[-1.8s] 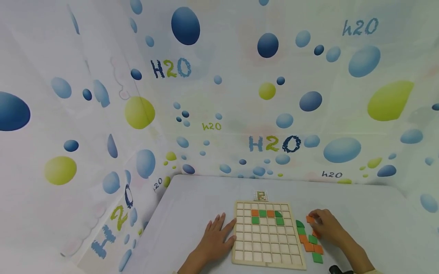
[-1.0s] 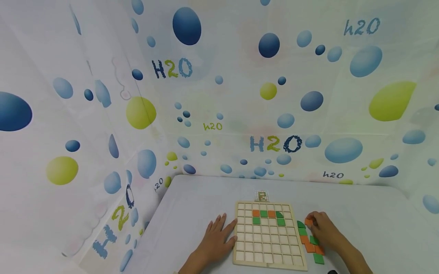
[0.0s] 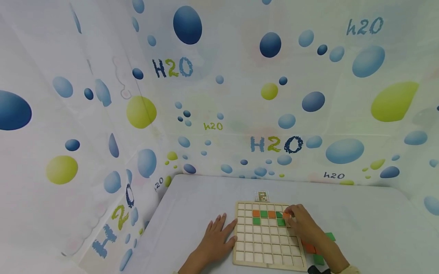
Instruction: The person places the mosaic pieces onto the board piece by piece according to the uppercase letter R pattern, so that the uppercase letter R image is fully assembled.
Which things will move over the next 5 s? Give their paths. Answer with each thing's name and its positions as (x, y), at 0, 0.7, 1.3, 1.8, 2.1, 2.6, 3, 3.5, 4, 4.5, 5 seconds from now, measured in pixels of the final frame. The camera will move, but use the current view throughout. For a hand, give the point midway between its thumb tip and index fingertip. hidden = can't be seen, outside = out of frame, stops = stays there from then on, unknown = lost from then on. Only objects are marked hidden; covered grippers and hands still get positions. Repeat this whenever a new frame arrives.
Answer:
orange square tile: (287, 215) (257, 228) stops
green square tile: (330, 236) (330, 236) (330, 236) (330, 236) (330, 236) (329, 236) (328, 234) (331, 227) (316, 218) (302, 214) (277, 221)
right hand: (279, 217) (251, 229) (251, 232) (261, 230) (288, 228) (325, 239) (322, 236) (324, 229) (309, 219) (294, 214) (270, 222)

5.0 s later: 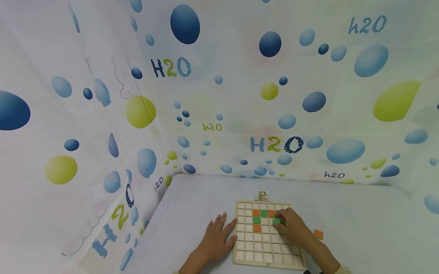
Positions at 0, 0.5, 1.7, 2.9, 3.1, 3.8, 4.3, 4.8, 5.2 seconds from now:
green square tile: (276, 221) (265, 229) stops
orange square tile: (318, 234) (318, 234) (318, 232) (315, 223) (312, 221) (306, 221) (283, 226) (273, 229) (273, 231)
right hand: (269, 221) (258, 231) (309, 230) (307, 222) (305, 221) (297, 220) (275, 227) (265, 231) (266, 233)

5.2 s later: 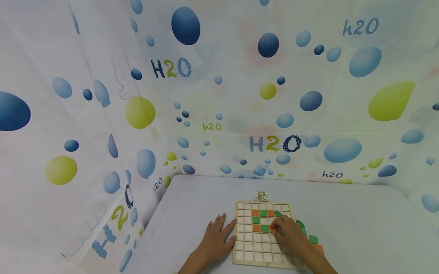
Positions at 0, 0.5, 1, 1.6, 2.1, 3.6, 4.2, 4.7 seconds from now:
green quarter-circle tile: (300, 223) (300, 222) (301, 223) (307, 219) (310, 220) (305, 225) (282, 231) (280, 229)
right hand: (266, 232) (289, 221) (294, 222) (299, 220) (302, 221) (296, 226) (274, 234) (273, 233)

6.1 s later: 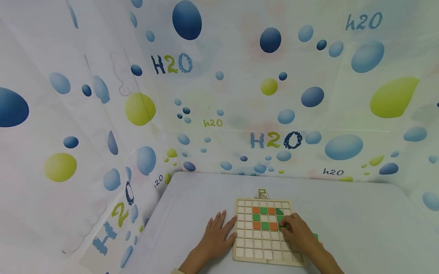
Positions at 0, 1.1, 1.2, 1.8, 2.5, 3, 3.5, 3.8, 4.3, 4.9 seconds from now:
green square tile: (302, 227) (302, 227) (302, 227) (300, 221) (300, 221) (297, 220) (265, 229) (257, 235) stops
right hand: (276, 229) (301, 230) (299, 229) (296, 224) (292, 221) (288, 220) (257, 231) (249, 237) (250, 236) (291, 226)

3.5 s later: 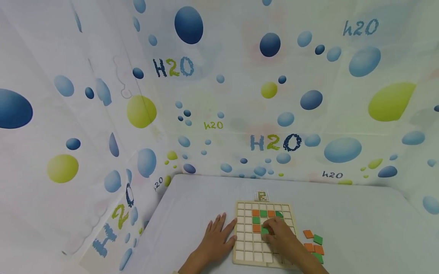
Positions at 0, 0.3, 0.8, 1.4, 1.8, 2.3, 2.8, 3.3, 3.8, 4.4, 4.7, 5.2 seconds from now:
green square tile: (265, 231) (257, 237) stops
orange square tile: (308, 234) (308, 234) (308, 234) (309, 231) (309, 230) (306, 226) (304, 231) (297, 228) (275, 231) (266, 238) stops
right hand: (257, 233) (250, 239) (250, 239) (291, 228) (303, 231) (299, 226) (296, 231) (290, 227) (268, 232) (259, 241) (259, 241) (269, 242)

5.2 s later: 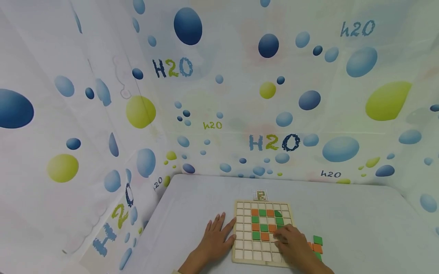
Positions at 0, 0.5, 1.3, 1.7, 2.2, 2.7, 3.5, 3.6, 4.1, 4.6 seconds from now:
orange square tile: (310, 245) (308, 245) (309, 229) (304, 224) (302, 231) (284, 232) (256, 244) stops
right hand: (268, 241) (295, 241) (302, 230) (299, 226) (297, 231) (278, 232) (249, 245) (249, 246) (255, 246) (309, 238)

